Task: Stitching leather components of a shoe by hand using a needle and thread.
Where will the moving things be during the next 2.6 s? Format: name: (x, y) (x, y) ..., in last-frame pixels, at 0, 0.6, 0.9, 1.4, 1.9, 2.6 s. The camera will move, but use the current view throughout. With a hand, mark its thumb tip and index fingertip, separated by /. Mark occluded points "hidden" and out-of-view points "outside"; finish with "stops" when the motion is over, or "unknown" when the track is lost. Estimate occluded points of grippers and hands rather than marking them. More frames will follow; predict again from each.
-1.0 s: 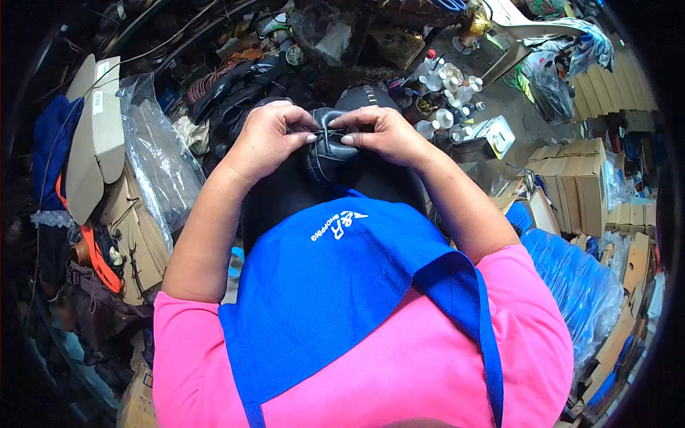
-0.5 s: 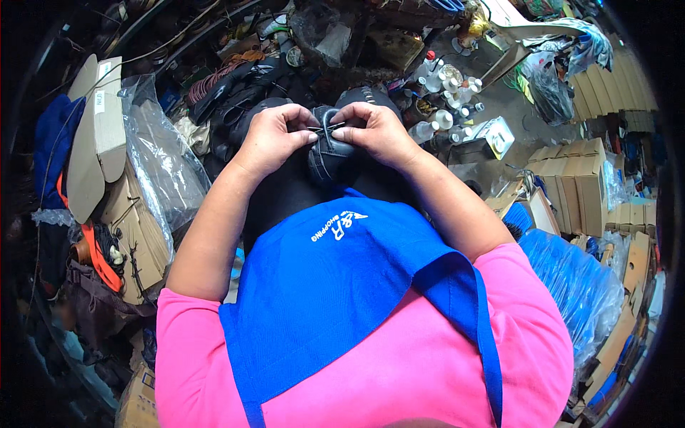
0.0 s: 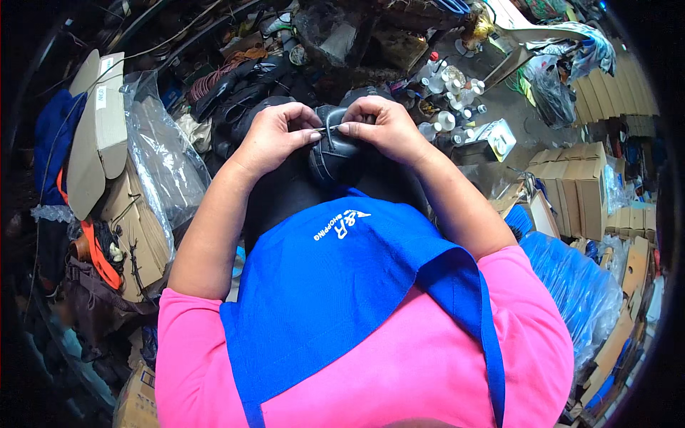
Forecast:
needle with thread: (330, 128) (323, 130) (335, 129) (360, 102) (334, 129) (330, 129)
right hand: (344, 131)/(347, 126) (341, 136)/(337, 125) (356, 130)/(349, 121) (362, 104)/(360, 95) (348, 138)/(352, 131) (338, 130)/(343, 129)

